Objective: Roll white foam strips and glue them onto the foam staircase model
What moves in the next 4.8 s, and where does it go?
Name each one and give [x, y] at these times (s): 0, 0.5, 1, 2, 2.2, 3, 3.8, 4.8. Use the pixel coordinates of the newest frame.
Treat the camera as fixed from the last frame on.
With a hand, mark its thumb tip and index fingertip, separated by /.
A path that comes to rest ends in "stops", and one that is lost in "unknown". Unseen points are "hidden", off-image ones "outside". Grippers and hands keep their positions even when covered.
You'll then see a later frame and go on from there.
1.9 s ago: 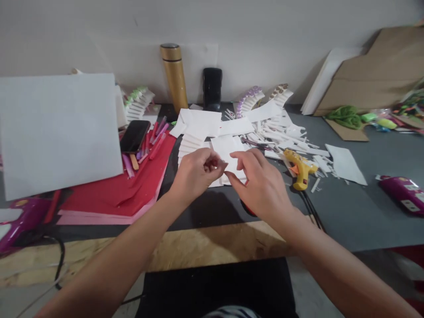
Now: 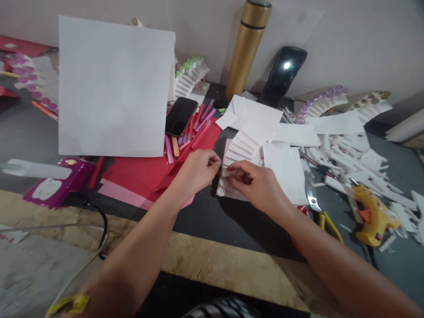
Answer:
left hand: [218, 165]/[221, 170] [216, 172]/[218, 175] [222, 183]/[218, 182] [221, 185]/[220, 185] [221, 186]/[220, 185] [221, 186]/[220, 184] [223, 184]/[220, 184] [219, 187]/[221, 187]

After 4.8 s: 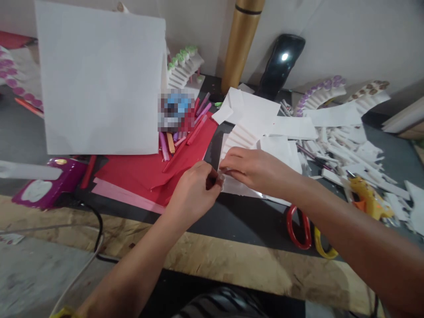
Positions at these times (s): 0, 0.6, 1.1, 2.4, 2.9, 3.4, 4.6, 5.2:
left hand: [216, 183]/[218, 183] [216, 183]/[218, 182] [220, 181]/[219, 182] [223, 136]/[223, 138] [274, 158]/[268, 164] [283, 179]/[282, 173] [295, 170]/[300, 170] [295, 186]/[297, 178]
right hand: [228, 172]/[222, 175] [223, 171]/[223, 175] [235, 170]/[226, 163] [277, 187]/[274, 194] [314, 210]/[319, 227] [315, 210]/[316, 216] [294, 185]/[289, 180] [311, 187]/[303, 187]

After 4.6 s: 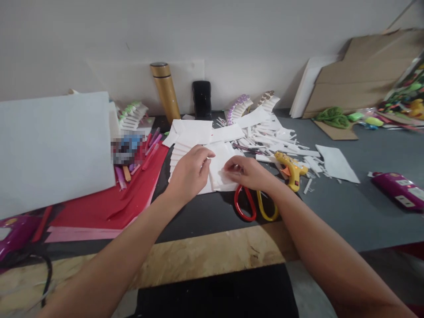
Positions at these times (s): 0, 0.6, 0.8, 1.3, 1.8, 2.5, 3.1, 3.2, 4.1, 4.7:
thin white foam sheet: [222, 161] [220, 158] [213, 167] [220, 176] [219, 174] [217, 172] [224, 175] [224, 173] [223, 174] [228, 174]
left hand: [209, 161]/[215, 160] [218, 172]/[221, 167] [202, 154]/[200, 157] [206, 161]/[206, 160] [205, 162]/[205, 159] [202, 157]/[199, 154] [201, 160]/[204, 155] [201, 160]/[206, 156] [209, 164]/[205, 150] [204, 166]/[210, 161]
right hand: [228, 174]/[225, 172] [227, 169]/[222, 171] [253, 140]/[228, 149] [235, 159]/[229, 157] unknown

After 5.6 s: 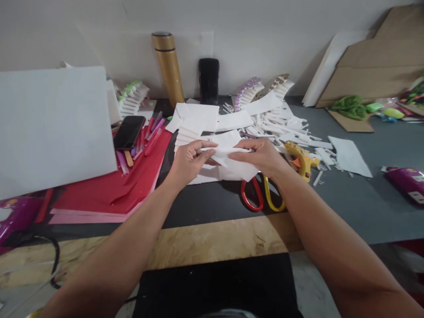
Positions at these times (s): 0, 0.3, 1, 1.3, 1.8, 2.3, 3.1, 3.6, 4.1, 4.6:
thin white foam sheet: [231, 159] [231, 158] [229, 145] [233, 164] [225, 161] [248, 173] [247, 177] [248, 175] [224, 166] [247, 179]
left hand: [220, 151]/[218, 146] [217, 148]/[218, 144] [206, 140]/[207, 138] [219, 154]/[225, 151] [222, 159]/[223, 161] [217, 163]/[222, 166] [223, 166]/[219, 174] [223, 168]/[220, 171] [222, 163]/[222, 176] [224, 166]/[222, 173]
right hand: [229, 157]/[229, 153] [232, 153]/[230, 145] [258, 142]/[258, 144] [244, 136]/[236, 137] [219, 161]/[230, 172] [225, 160]/[230, 168] [228, 168]/[229, 173] [227, 165]/[229, 170] stops

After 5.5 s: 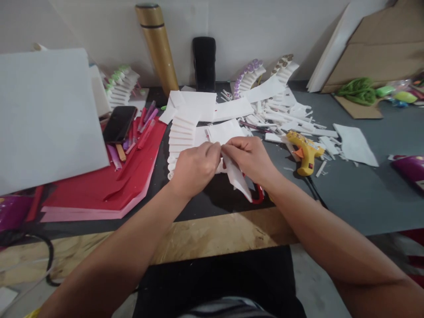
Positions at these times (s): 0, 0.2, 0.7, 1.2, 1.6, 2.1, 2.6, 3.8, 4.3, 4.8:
thin white foam sheet: [236, 173] [237, 172] [238, 168] [242, 166] [238, 167] [240, 166] [243, 170] [242, 170] [237, 169] [236, 169]
left hand: [218, 152]/[216, 152] [217, 151]/[217, 154] [214, 148]/[217, 154] [214, 147]/[218, 153] [217, 150]/[218, 156] [216, 149]/[218, 154] [219, 152]/[220, 148] [224, 147]/[229, 148] [220, 146]/[222, 147] [217, 147]/[221, 147]
right hand: [224, 148]/[231, 163] [223, 147]/[232, 160] [217, 141]/[222, 152] [217, 148]/[221, 151] [219, 147]/[226, 150] [217, 147]/[222, 146] [223, 149]/[227, 152] [222, 145]/[225, 148] [223, 134]/[224, 149] [219, 143]/[219, 153]

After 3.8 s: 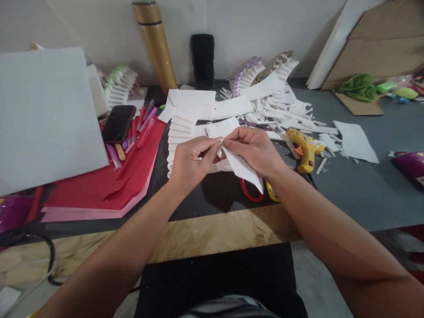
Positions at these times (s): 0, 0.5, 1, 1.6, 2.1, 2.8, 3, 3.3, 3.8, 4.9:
thin white foam sheet: [241, 168] [237, 167] [236, 167] [238, 172] [241, 169] [244, 159] [242, 161] [236, 164] [236, 164] [236, 157]
left hand: [224, 145]/[229, 146] [219, 144]/[222, 145] [216, 145]/[220, 145] [218, 148]/[221, 150] [222, 145]/[229, 143] [217, 141]/[221, 143] [218, 141]/[221, 141] [220, 143]/[222, 143] [221, 144]/[227, 142] [217, 142]/[219, 140]
right hand: [221, 143]/[225, 146] [222, 132]/[223, 147] [219, 141]/[218, 151] [218, 147]/[222, 152] [221, 145]/[223, 148] [223, 138]/[223, 145] [218, 143]/[222, 145] [218, 144]/[225, 150] [220, 144]/[224, 149] [220, 138]/[224, 150]

